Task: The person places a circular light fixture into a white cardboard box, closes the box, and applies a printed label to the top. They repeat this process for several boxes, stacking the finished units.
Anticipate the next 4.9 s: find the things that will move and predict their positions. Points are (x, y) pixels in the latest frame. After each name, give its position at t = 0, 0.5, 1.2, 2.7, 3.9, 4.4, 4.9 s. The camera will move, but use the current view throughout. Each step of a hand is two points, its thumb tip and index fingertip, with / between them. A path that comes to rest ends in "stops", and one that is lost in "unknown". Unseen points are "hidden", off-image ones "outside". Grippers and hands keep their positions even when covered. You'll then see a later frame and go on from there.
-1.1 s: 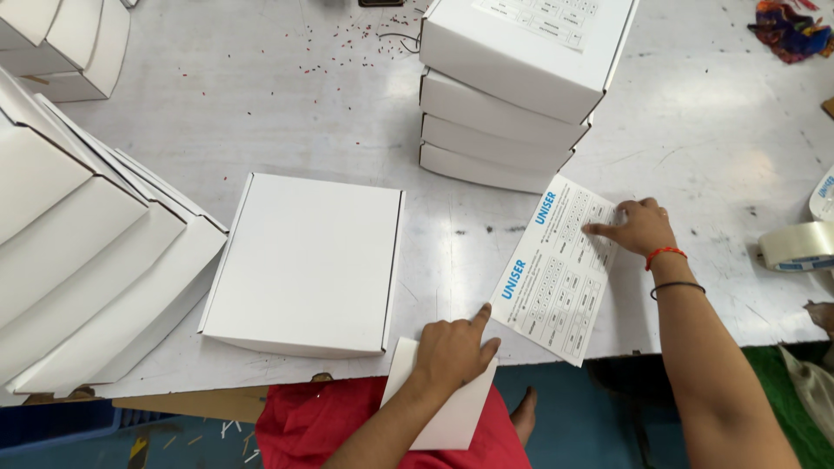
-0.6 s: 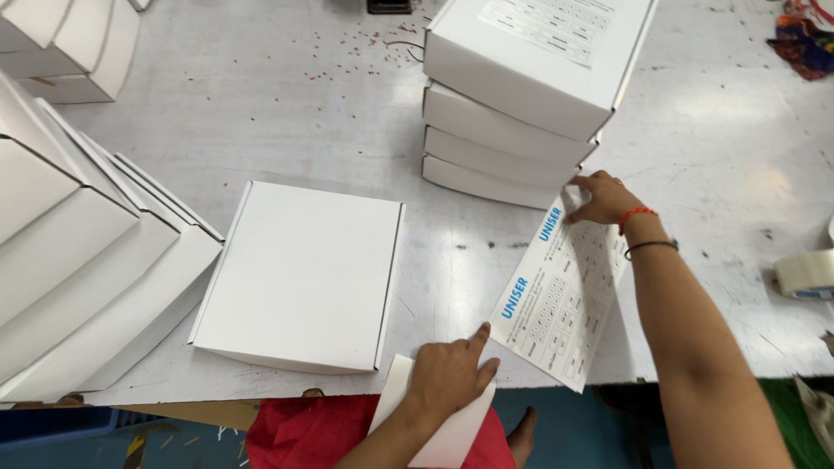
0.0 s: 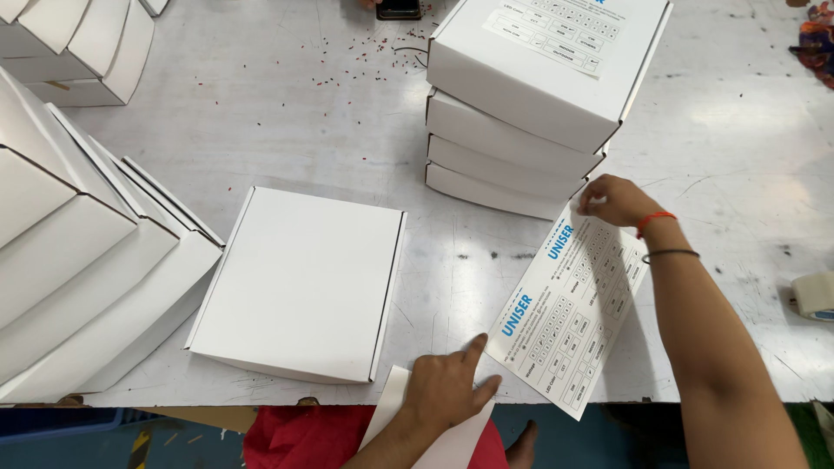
UNISER label sheet with backing: (571, 306) (568, 312) (614, 380) (497, 326) (390, 467) outside (346, 421)
blank glossy backing paper: (427, 430) (441, 438) (528, 447) (257, 433) outside outside outside
left hand: (498, 384)/(478, 336) (504, 383)/(485, 339) (559, 387)/(547, 378) (254, 335)/(206, 315) outside/(356, 443) outside/(369, 456) (324, 404)/(330, 416)
right hand: (583, 212)/(585, 207) (586, 210)/(582, 197) (606, 325)/(604, 311) (524, 372)/(585, 309) (416, 429)/(406, 411) (383, 448)/(373, 438) (371, 448)/(351, 435)

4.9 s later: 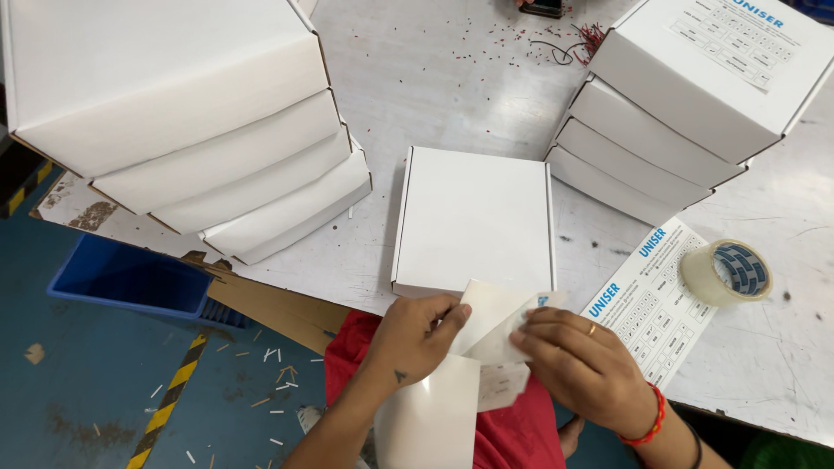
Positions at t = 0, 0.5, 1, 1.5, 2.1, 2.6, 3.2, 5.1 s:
white cardboard box: (476, 220) (476, 220) (476, 220) (476, 220) (476, 220) (476, 220) (476, 220) outside
UNISER label sheet with backing: (493, 326) (501, 356) (474, 319) (375, 273) (375, 277) (374, 277) (376, 273) (308, 375)
printed UNISER label: (511, 349) (511, 358) (493, 348) (571, 304) (489, 217) (488, 212) (497, 211) outside
blank glossy backing paper: (427, 417) (418, 418) (405, 385) (339, 337) (340, 338) (339, 337) (340, 334) (69, 431)
left hand: (469, 310)/(464, 324) (456, 310)/(454, 321) (420, 283)/(421, 294) (319, 252)/(326, 256) (320, 253)/(326, 259) (320, 252)/(326, 258) (322, 248)/(327, 256) (288, 319)/(308, 328)
right hand: (518, 349)/(516, 329) (508, 313)/(505, 282) (521, 354)/(521, 346) (623, 242)/(613, 232) (484, 184)/(479, 176) (477, 199)/(478, 181) (431, 224)/(445, 182) outside

